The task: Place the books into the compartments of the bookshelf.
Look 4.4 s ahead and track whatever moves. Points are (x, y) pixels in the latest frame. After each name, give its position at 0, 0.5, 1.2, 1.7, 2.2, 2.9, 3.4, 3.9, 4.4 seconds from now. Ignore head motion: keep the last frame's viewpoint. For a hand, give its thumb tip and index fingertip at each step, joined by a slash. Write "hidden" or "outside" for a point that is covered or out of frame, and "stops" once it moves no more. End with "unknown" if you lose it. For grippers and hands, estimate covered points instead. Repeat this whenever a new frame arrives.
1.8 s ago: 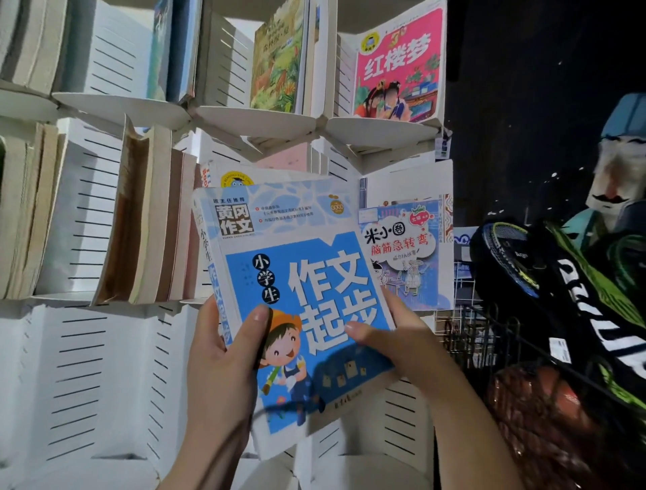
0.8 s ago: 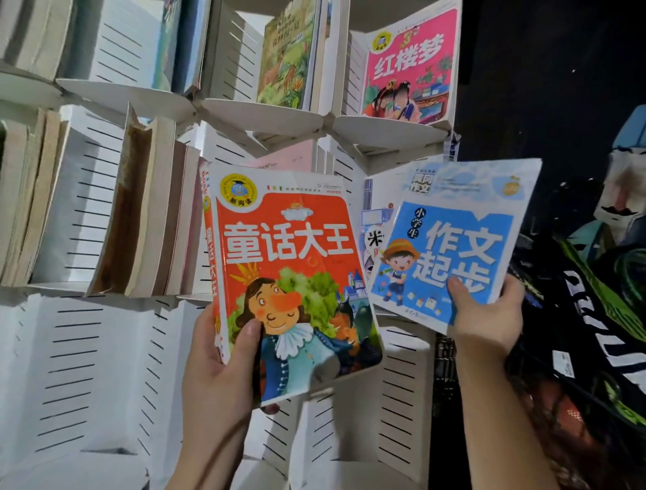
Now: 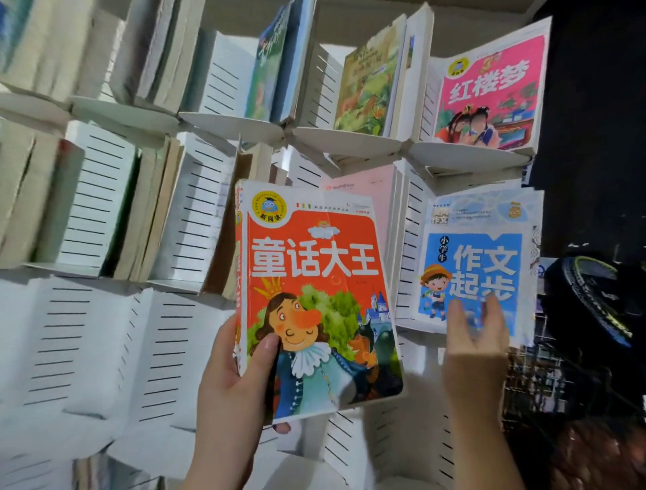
red fairy tale book with king (童话大王): (318, 301) outside outside outside outside outside outside outside outside
left hand: (279, 327)/(263, 307) outside outside outside outside outside outside outside outside
right hand: (450, 296)/(486, 284) outside outside outside outside outside outside outside outside

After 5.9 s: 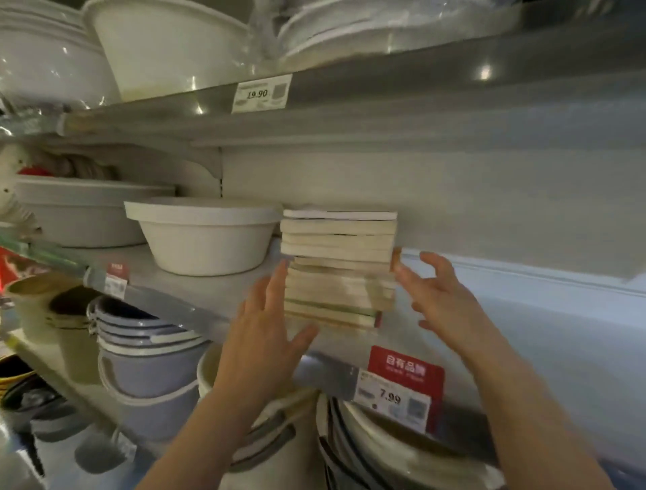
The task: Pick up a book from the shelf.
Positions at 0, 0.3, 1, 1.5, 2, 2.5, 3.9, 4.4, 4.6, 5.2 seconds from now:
white idiom story book with blue clouds: (339, 214) (339, 214) (338, 209) (288, 210) (301, 235) (319, 376) hidden hidden hidden hidden
purple composition book (分类作文): (339, 226) (339, 226) (343, 227) (294, 239) (289, 312) outside hidden hidden outside outside
green story book with bear (亲子故事): (338, 240) (338, 240) (349, 244) (301, 256) (289, 331) hidden hidden hidden outside outside
blue composition book (作文起步): (337, 254) (337, 254) (348, 259) (300, 270) hidden hidden hidden hidden hidden hidden
left hand: (322, 318)/(282, 249) (318, 271)/(274, 207) (321, 255)/(307, 189) (288, 296)/(245, 214) (261, 248)/(287, 235) (244, 443)/(276, 348) unknown
right hand: (393, 262)/(412, 247) (410, 205)/(404, 239) (398, 221)/(401, 233) (345, 211)/(356, 234) (333, 278)/(346, 259) outside/(402, 444) unknown

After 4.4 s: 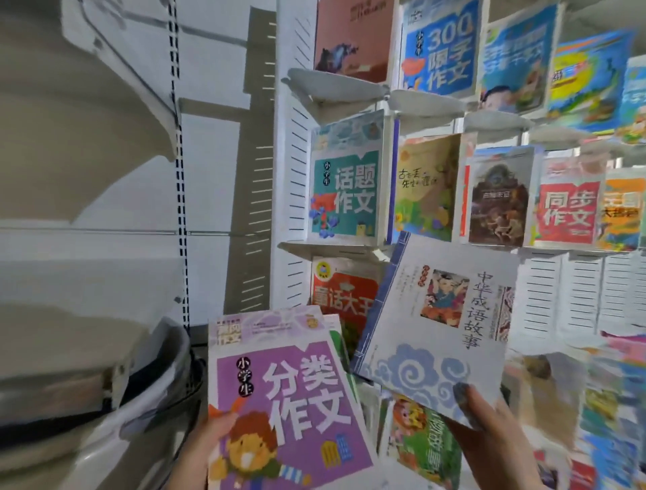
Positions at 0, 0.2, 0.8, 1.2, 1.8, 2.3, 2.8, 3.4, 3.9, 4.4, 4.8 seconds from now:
white idiom story book with blue clouds: hidden (420, 331) (364, 315) (352, 307) (350, 297) (350, 297) hidden hidden hidden hidden hidden
purple composition book (分类作文): hidden (270, 399) (282, 396) (296, 396) (316, 391) (311, 374) (364, 322) (346, 320) stops
green story book with bear (亲子故事): hidden (322, 345) (322, 334) (309, 350) (282, 385) (246, 432) (257, 380) (249, 379) (272, 385) (469, 396) (545, 388)
blue composition book (作文起步): hidden hidden hidden hidden hidden hidden hidden hidden hidden (405, 350) (484, 367)

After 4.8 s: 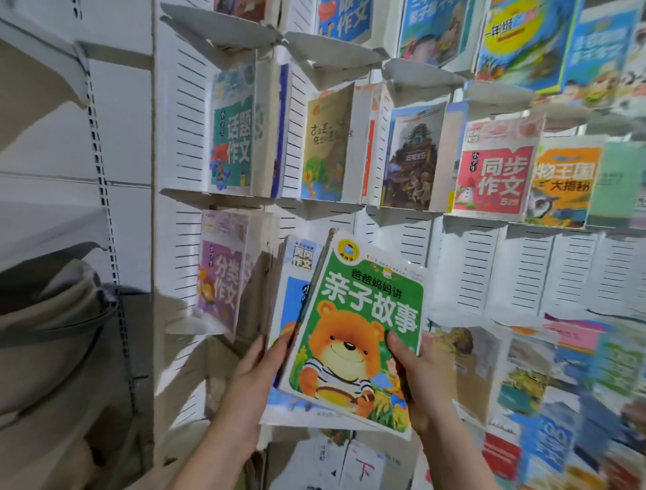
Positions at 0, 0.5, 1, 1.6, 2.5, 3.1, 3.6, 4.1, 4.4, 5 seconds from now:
green story book with bear (亲子故事): (358, 335) (384, 281) (345, 263) (359, 253) hidden hidden hidden hidden hidden hidden
blue composition book (作文起步): (293, 308) (289, 295) (301, 295) (320, 287) (342, 270) (340, 268) (355, 253) stops
white and blue classic book (热爱生命): hidden hidden hidden hidden (283, 260) (300, 274) (323, 263) (326, 271) (320, 277) (320, 278)
left hand: (286, 334)/(284, 323) (270, 293)/(255, 280) (281, 297)/(276, 287) (295, 289)/(296, 284) (263, 281)/(259, 274) (276, 290)/(279, 280) (295, 278)/(300, 265) (304, 289)/(305, 274) (304, 288)/(306, 274) (291, 298)/(300, 293)
right hand: (385, 340)/(391, 325) (392, 290)/(403, 285) (348, 274)/(361, 274) (342, 298)/(337, 300) (352, 285)/(365, 290) (349, 288)/(368, 283) (339, 274)/(339, 276) (335, 286)/(344, 293) (329, 287)/(341, 295) (346, 289)/(349, 295)

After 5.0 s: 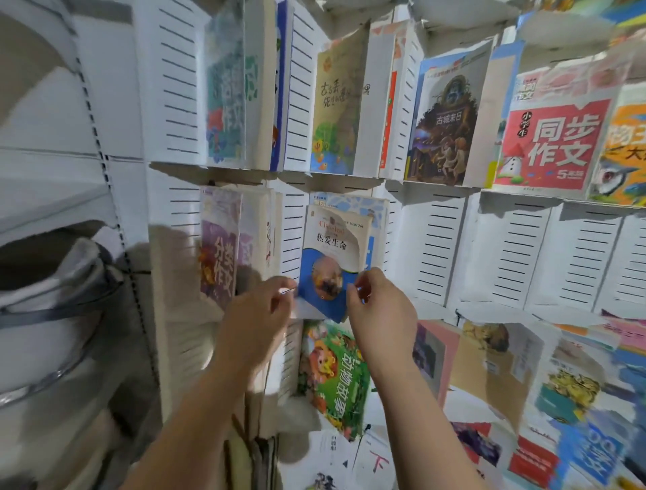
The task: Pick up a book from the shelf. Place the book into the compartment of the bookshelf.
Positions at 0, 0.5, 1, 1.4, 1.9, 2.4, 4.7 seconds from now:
white and orange Monkey King village book: hidden hidden hidden outside outside outside (453, 349)
red sunflower composition book (200字限字作文): hidden hidden hidden outside outside outside (393, 287)
left hand: (288, 288)/(300, 283) outside unknown
right hand: (355, 280)/(359, 286) (71, 409)/(68, 394) outside outside outside outside outside

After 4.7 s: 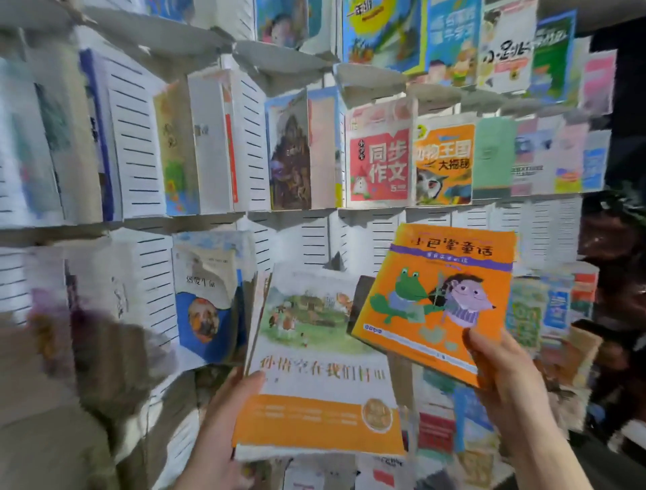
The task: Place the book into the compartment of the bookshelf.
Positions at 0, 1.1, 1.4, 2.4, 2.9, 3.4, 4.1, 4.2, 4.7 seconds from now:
small orange book with frog and hedgehog: (436, 301) (326, 268) (323, 268) (329, 242) (329, 242) (329, 242) hidden hidden hidden
white and orange Monkey King village book: (321, 364) (304, 338) (316, 330) (401, 294) (402, 280) (366, 268) (357, 264) (345, 263) (321, 225)
red sunflower composition book (200字限字作文): (256, 318) hidden hidden hidden (340, 299) (281, 304) (291, 306) (293, 305) (333, 288)
left hand: (247, 374)/(244, 368) (271, 374)/(269, 361) (292, 363)/(275, 353) unknown
right hand: (461, 330)/(467, 327) (340, 300)/(337, 296) (340, 285)/(350, 287) (427, 279)/(424, 277) (419, 285)/(424, 279) (380, 278)/(390, 279) (364, 284)/(370, 286) (352, 277)/(357, 275) (362, 254)/(374, 252)

